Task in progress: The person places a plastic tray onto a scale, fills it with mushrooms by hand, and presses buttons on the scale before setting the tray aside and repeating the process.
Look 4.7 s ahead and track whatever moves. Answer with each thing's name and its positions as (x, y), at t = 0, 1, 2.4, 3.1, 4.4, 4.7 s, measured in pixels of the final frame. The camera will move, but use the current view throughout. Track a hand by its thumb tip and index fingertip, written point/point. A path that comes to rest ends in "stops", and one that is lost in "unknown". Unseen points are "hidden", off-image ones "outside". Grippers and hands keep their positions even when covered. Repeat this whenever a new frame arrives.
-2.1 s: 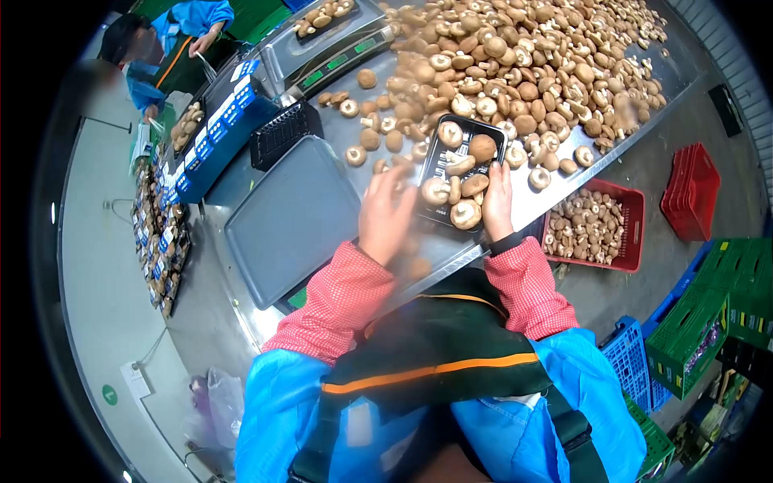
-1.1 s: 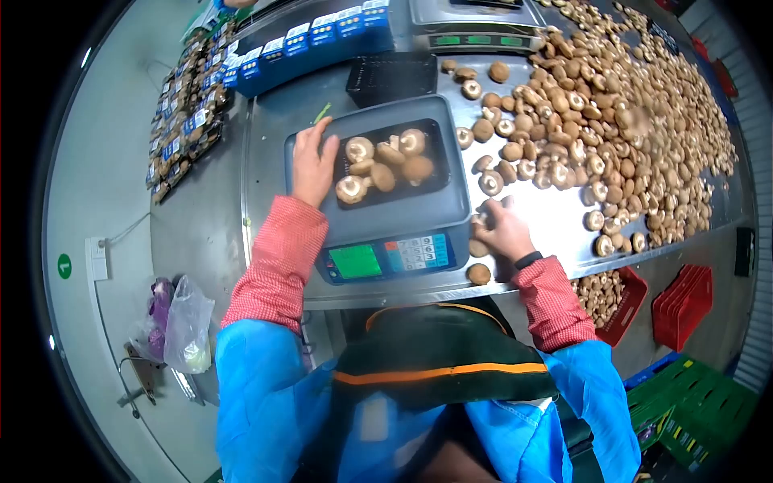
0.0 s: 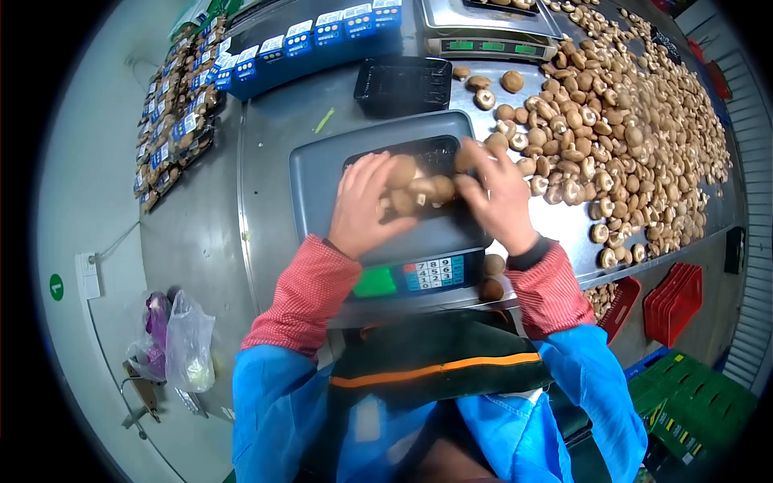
left hand: (410, 220)/(394, 159) (375, 192)/(346, 150) (422, 208)/(392, 165) (333, 208)/(322, 187) (357, 194)/(342, 158) (313, 236)/(309, 220)
right hand: (460, 180)/(466, 144) (518, 187)/(523, 158) (474, 141)/(468, 122) (493, 197)/(492, 185) (449, 204)/(447, 194) (497, 239)/(494, 231)

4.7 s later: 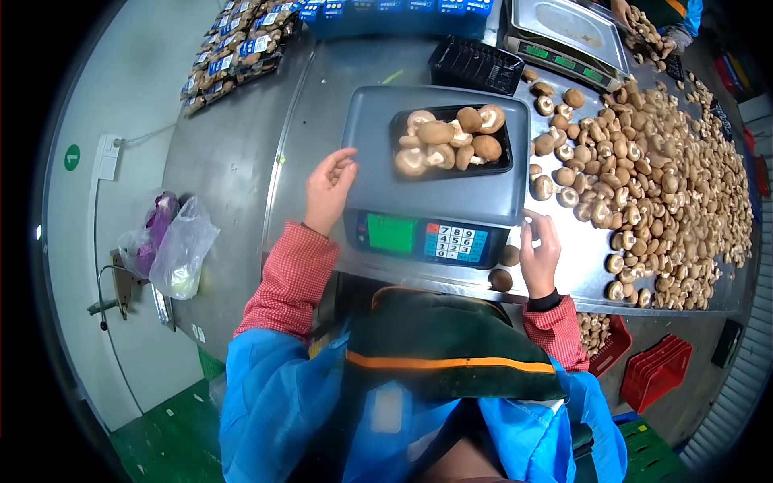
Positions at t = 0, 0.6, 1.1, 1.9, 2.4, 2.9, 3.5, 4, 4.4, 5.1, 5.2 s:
black plastic tray: (451, 141) (452, 141) (435, 137) outside outside stops
black plastic tray: hidden hidden (479, 58) (477, 56) (476, 53) (522, 110) (601, 272) (591, 228) (591, 243) (554, 190) (511, 169)
left hand: (354, 165)/(355, 151) (396, 178)/(390, 169) (375, 153)/(375, 148) (355, 5)/(356, 3) outside (496, 103)/(503, 100) (550, 165)/(562, 118) (579, 232)/(600, 176) (594, 261)/(625, 230) (504, 160)/(519, 149) (471, 142)/(487, 129)
right hand: (526, 224)/(525, 216) (530, 186)/(536, 169) (511, 129)/(513, 128) (484, 85)/(488, 84) (485, 82)/(490, 81) (519, 166)/(543, 141) (615, 276)/(627, 275) (614, 227)/(615, 224) (621, 250)/(610, 237) (608, 218)/(574, 208) (575, 202)/(542, 204)

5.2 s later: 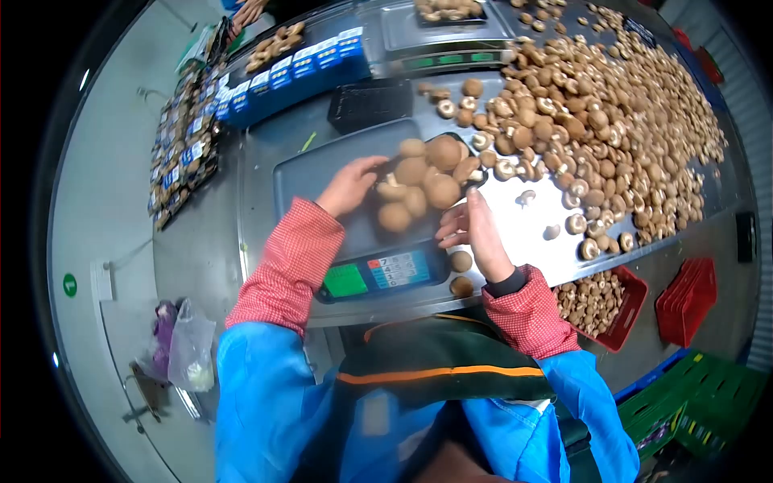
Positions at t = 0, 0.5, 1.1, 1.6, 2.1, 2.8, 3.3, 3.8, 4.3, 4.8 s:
black plastic tray: (420, 184) (370, 189) (370, 189) (370, 189) (370, 189) (368, 186) (356, 186) (352, 187) (348, 191) (357, 188)
left hand: (374, 176)/(386, 158) (296, 186)/(296, 174) (355, 144)/(346, 137) (330, 176)/(338, 156) (358, 212)/(326, 165) (369, 206)/(337, 155) (375, 210)/(348, 161) (375, 209)/(354, 157) (313, 224)/(290, 206) (325, 228)/(320, 222)
right hand: (475, 188)/(452, 203) (425, 189)/(426, 189) (422, 185)/(421, 182) (457, 204)/(454, 200) (431, 201)/(431, 195) (396, 194)/(410, 177) (405, 190)/(403, 169) (396, 192)/(388, 176) (388, 200)/(383, 180) (406, 177)/(410, 170)

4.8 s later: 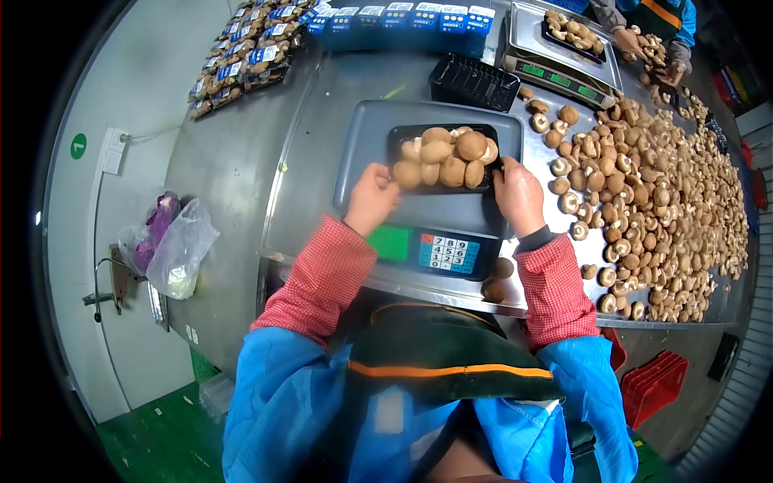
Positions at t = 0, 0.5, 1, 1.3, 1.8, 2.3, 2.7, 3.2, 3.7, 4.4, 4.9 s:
black plastic tray: (443, 159) (421, 100) outside outside stops
black plastic tray: (475, 83) (475, 83) (476, 81) (475, 79) (506, 85) (581, 235) (590, 319) (592, 246) (591, 216) (585, 243) (565, 204)
left hand: (393, 184)/(388, 176) (366, 118)/(364, 112) (365, 10)/(364, 5) (375, 3)/outside (474, 58)/(486, 69) (548, 208)/(559, 199) (594, 202)/(598, 169) (530, 142)/(556, 110) (574, 212)/(598, 162) (565, 217)/(572, 191) (530, 171)/(539, 165)
right hand: (497, 171)/(503, 166) (506, 106)/(509, 102) (479, 103)/(486, 101) (480, 100)/(485, 100) (508, 153)/(515, 152) (574, 275)/(599, 259) (600, 325)/(613, 318) (600, 255)/(617, 253) (611, 216)/(610, 216) (616, 256)/(603, 241) (596, 217)/(585, 201)

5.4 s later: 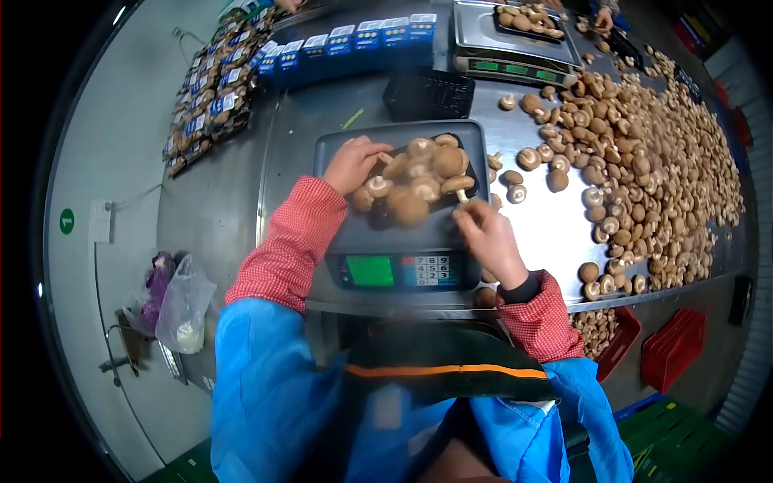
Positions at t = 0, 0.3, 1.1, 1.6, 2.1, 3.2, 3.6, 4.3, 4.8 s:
black plastic tray: (417, 181) (409, 185) (410, 187) (410, 178) (416, 173) (410, 181) (408, 175) (410, 182) (384, 106)
large brown mushroom: hidden hidden hidden (404, 139) (404, 139) (414, 119) (403, 142) hidden hidden
left hand: (375, 154)/(385, 149) (350, 148)/(355, 140) (338, 238)/(334, 213) (400, 193)/(393, 164) (423, 200)/(412, 152) (417, 205)/(415, 161) (393, 186)/(377, 150) (363, 221)/(353, 210) (333, 136)/(334, 129)
right hand: (458, 211)/(462, 206) (446, 169)/(459, 149) (413, 230)/(415, 192) (433, 177)/(431, 158) (454, 201)/(460, 176) (432, 118)/(434, 102) (431, 168)/(425, 151) (479, 168)/(480, 156) (450, 116)/(449, 112)

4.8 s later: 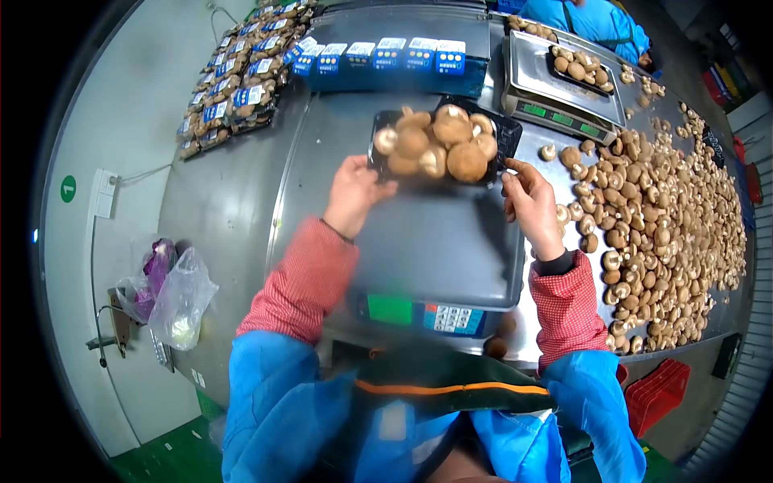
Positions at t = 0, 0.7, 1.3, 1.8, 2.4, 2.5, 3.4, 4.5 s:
black plastic tray: (435, 147) (405, 20) (371, 19) (371, 19) (371, 19) (371, 19) (371, 19) hidden
black plastic tray: (493, 123) (476, 124) (478, 134) (521, 134) (604, 376) (617, 399) (624, 355) (622, 321)
left hand: (373, 169)/(375, 161) (360, 33)/(350, 32) (431, 115)/(436, 111) (442, 151)/(445, 145) (585, 345)/(599, 315) (575, 355)/(609, 343) (597, 332)/(624, 329) (615, 310)/(625, 272)
right hand: (504, 176)/(502, 168) (481, 158)/(486, 153) (483, 155)/(482, 152) (508, 170)/(516, 164) (604, 374)/(609, 365) (616, 402)/(622, 398) (622, 355)/(623, 356) (633, 320)/(626, 304)

